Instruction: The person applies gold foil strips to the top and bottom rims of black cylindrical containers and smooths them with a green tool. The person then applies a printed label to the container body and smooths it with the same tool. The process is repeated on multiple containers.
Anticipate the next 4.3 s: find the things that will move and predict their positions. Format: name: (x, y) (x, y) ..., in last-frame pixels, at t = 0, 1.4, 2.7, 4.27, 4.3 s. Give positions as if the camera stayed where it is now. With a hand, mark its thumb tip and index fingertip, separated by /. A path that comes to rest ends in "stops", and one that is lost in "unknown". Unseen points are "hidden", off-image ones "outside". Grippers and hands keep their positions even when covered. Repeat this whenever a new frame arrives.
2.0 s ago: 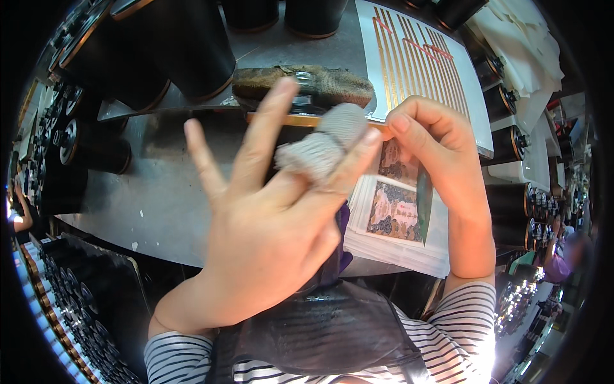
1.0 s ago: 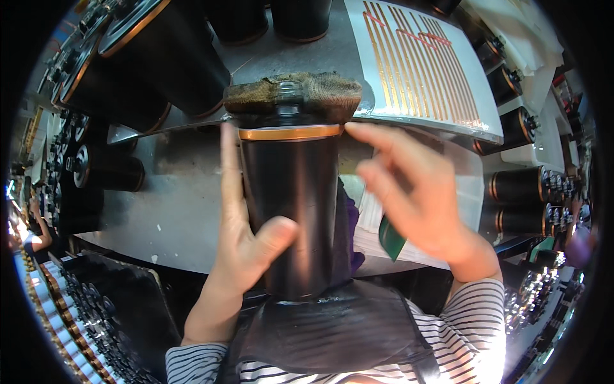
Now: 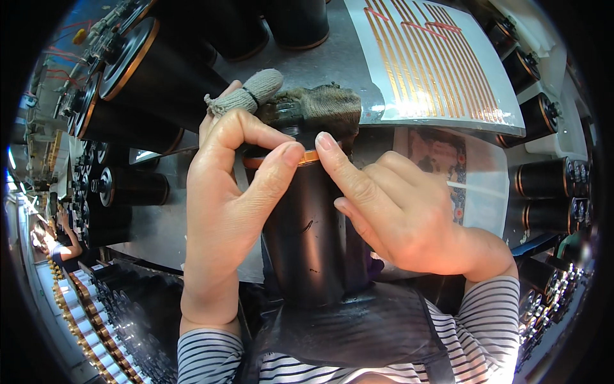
black cylindrical container with dragon label: (303, 221) (317, 213) (313, 225) stops
green squeegee card: hidden (475, 44) (504, 178) (370, 332) (369, 331)
gold foil strip: (305, 157) (298, 150) (316, 151) hidden hidden
left hand: (287, 148)/(280, 146) (302, 234)/(252, 156) (283, 248)/(298, 211) (297, 293)/(286, 300) (297, 292)/(286, 299)
right hand: (359, 200)/(333, 138) outside (498, 138)/(499, 122) (342, 295)/(353, 292) (341, 295)/(353, 292)

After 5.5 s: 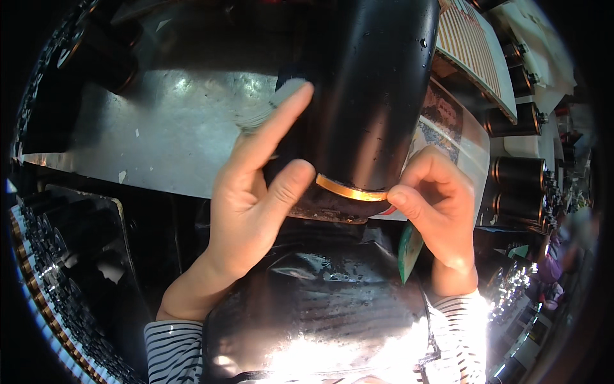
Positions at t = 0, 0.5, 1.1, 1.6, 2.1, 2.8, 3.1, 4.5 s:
black cylindrical container with dragon label: (369, 86) (377, 93) (379, 89) (367, 105) (365, 97) (362, 81) (350, 100) (351, 95)
green squeegee card: (410, 250) (412, 249) (411, 247) (409, 245) (419, 238) (427, 236) (421, 242) (419, 241)
gold foil strip: (351, 191) (361, 197) (366, 198) (348, 196) (359, 193) (394, 185) (340, 197) (339, 194)
left hand: (325, 177)/(306, 103) (337, 183)/(308, 87) (347, 242)/(367, 192) (297, 218)/(322, 187) (359, 177)/(379, 114) (366, 191)/(392, 148) (317, 222)/(306, 171) (313, 211)/(301, 162)
right hand: (385, 192)/(402, 194) (389, 193)/(403, 195) (388, 191)/(403, 193) (380, 196)/(401, 194) (396, 175)/(392, 180) (399, 176)/(395, 181) (385, 195)/(389, 192) (386, 191)/(389, 191)

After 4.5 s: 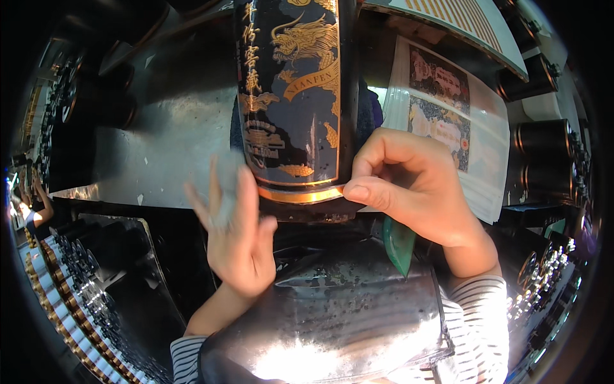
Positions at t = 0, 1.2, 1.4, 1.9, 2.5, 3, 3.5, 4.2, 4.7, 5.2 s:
black cylindrical container with dragon label: (297, 91) (298, 94) (300, 93) (300, 88) (296, 96) (298, 90) (310, 79) (289, 92) (303, 74) (297, 90)
green squeegee card: (399, 243) (407, 246) (394, 246) (412, 253) (417, 251) (398, 266) (400, 261) (402, 255) (436, 155) (392, 188)
gold foil strip: (301, 197) (312, 197) (298, 197) (315, 198) (304, 199) (333, 192) (314, 194) (299, 202) (323, 186) (338, 191)
left hand: (286, 215)/(258, 171) (322, 186)/(280, 123) (281, 206)/(244, 152) (314, 188)/(283, 130) (327, 206)/(354, 191) (304, 231)/(327, 206) (321, 198)/(256, 66) (269, 236)/(255, 193) (291, 204)/(301, 171) (301, 217)/(333, 203)
right hand: (349, 188)/(360, 186) (360, 184)/(366, 184) (343, 201)/(360, 190) (361, 191)/(362, 191) (375, 177)/(370, 188) (351, 204)/(360, 197) (353, 195)/(362, 192) (357, 184)/(365, 181) (448, 120)/(435, 119) (401, 166)/(415, 158)

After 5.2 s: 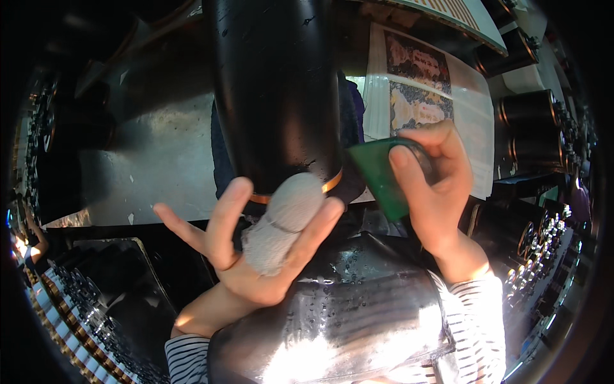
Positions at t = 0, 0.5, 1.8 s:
black cylindrical container with dragon label: (276, 86) (271, 56) (103, 161)
green squeegee card: (382, 175) (409, 129) (409, 131)
gold foil strip: hidden outside (91, 143)
gold foil strip: (329, 183) (316, 174) (137, 191)
left hand: (294, 214)/(325, 197) (273, 226)/(290, 181) (71, 133)/(60, 135)
right hand: (390, 151)/(402, 142) (432, 105)/(425, 96) (485, 97)/(484, 69)

